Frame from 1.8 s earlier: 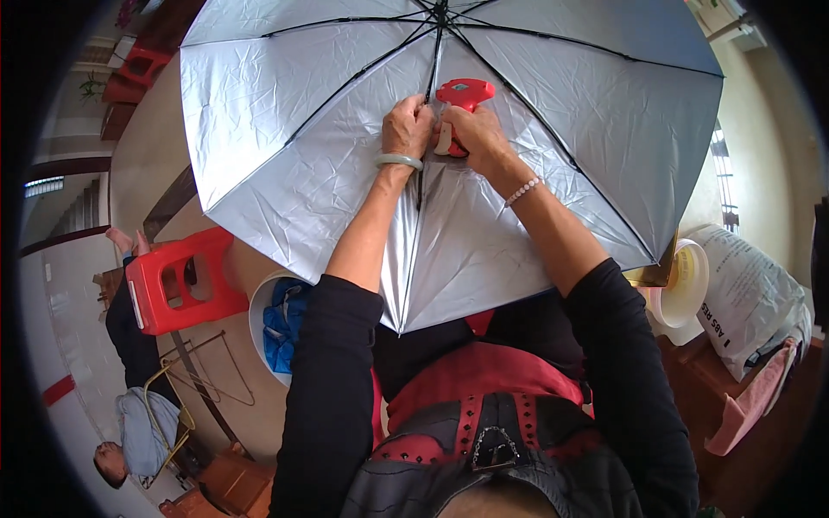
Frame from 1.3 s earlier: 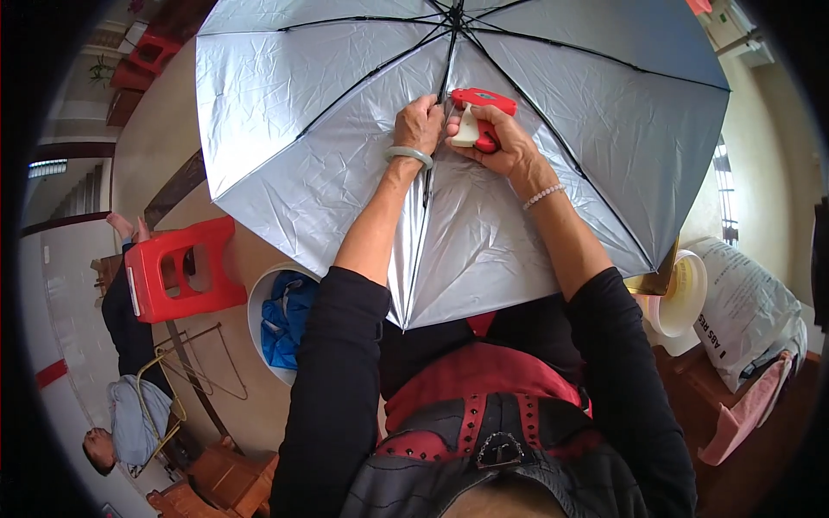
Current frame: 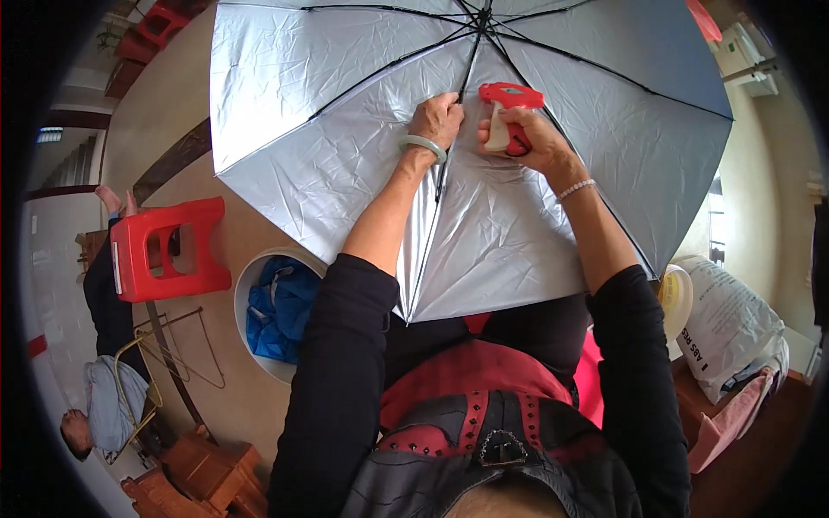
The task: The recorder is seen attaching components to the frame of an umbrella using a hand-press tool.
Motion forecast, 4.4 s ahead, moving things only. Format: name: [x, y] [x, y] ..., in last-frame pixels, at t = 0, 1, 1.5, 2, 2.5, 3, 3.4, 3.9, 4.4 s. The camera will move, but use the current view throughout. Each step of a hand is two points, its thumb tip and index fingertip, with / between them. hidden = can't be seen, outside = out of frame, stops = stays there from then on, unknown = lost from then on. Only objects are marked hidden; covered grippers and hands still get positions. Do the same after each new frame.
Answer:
red tagging gun: [510, 110] [485, 108] [491, 114] [490, 115] [487, 114] [489, 110] [491, 110] [542, 100] [499, 108]
left hand: [455, 105]/[456, 102] [447, 104]/[443, 103] [447, 100]/[442, 99] [449, 102]/[444, 98] [451, 103]/[446, 94] [451, 105]/[450, 100] [451, 106]/[449, 105] [412, 75]/[408, 76] [458, 108]/[453, 106]
right hand: [503, 111]/[489, 110] [469, 111]/[463, 111] [480, 109]/[468, 110] [484, 108]/[471, 108] [480, 109]/[466, 107] [477, 113]/[466, 112] [484, 115]/[474, 113] [527, 105]/[519, 103] [481, 112]/[477, 112]

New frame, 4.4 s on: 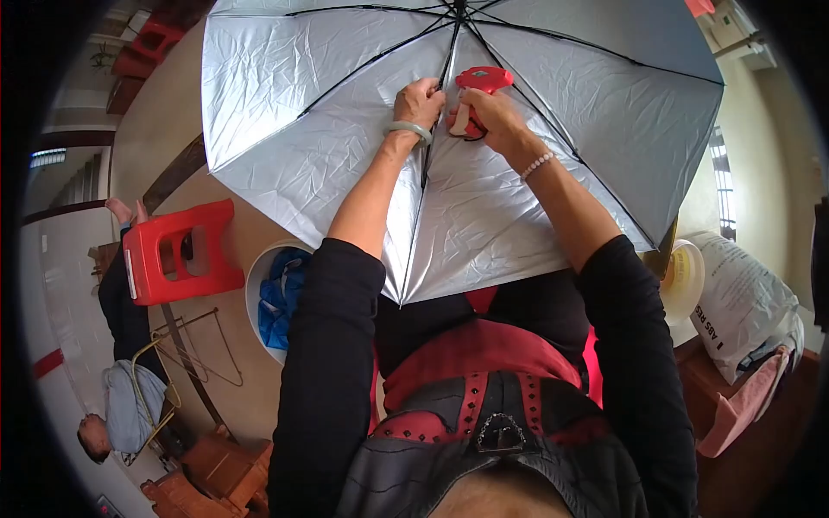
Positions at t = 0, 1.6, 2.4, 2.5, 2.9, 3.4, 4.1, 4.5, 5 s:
red tagging gun: [481, 92] [475, 96] [504, 86] [519, 78] [498, 94] [482, 92] [469, 96] stops
left hand: [441, 95]/[438, 94] [440, 93]/[438, 85] [440, 95]/[440, 90] [434, 96]/[435, 95] [423, 79]/[417, 78] [441, 95]/[431, 97] [433, 94]/[428, 93] stops
right hand: [463, 97]/[460, 97] [465, 94]/[453, 92] [495, 87]/[481, 90] [511, 80]/[499, 81] [480, 98]/[475, 99] [464, 99]/[459, 100] [451, 98]/[448, 100] [461, 97]/[451, 98] [461, 96]/[449, 97]

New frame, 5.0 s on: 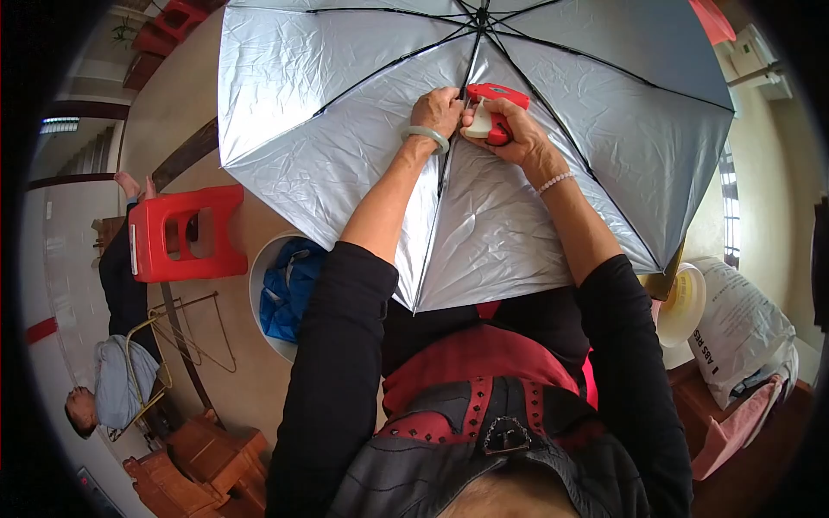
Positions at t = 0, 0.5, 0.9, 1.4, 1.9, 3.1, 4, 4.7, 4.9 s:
red tagging gun: [496, 106] [496, 104] [523, 100] [513, 103] [484, 102] [486, 103] [514, 112] [554, 166] [579, 171]
thin spent plastic strip: hidden hidden hidden hidden hidden hidden hidden [460, 235] [476, 241]
left hand: [459, 100]/[456, 91] [460, 102]/[457, 103] [457, 104]/[454, 105] [449, 92]/[440, 87] [450, 100]/[446, 96] [453, 100]/[451, 95] [481, 106]/[478, 114] [495, 191]/[491, 189] [518, 198]/[512, 193]
right hand: [486, 102]/[473, 102] [481, 105]/[475, 105] [512, 100]/[499, 101] [497, 103]/[492, 104] [468, 102]/[462, 106] [474, 104]/[465, 103] [509, 114]/[492, 110] [548, 175]/[524, 165] [572, 185]/[544, 169]

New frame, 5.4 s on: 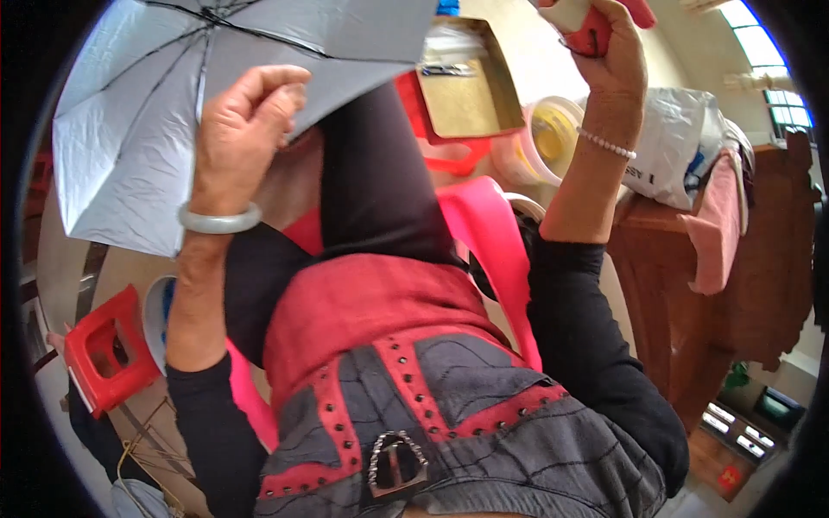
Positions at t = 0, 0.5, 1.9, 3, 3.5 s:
red tagging gun: [598, 16] [616, 103] [307, 150] [303, 138] [273, 126]
white plastic fastener strip: hidden hidden hidden [488, 48] [473, 24]
left hand: [293, 91]/[303, 79] [359, 160]/[364, 155] [337, 163]/[352, 134] [322, 146]/[353, 126] [286, 127]/[321, 102]
right hand: outside [607, 91]/[602, 87] [435, 43]/[434, 44] [498, 41]/[497, 47] [525, 28]/[517, 31]

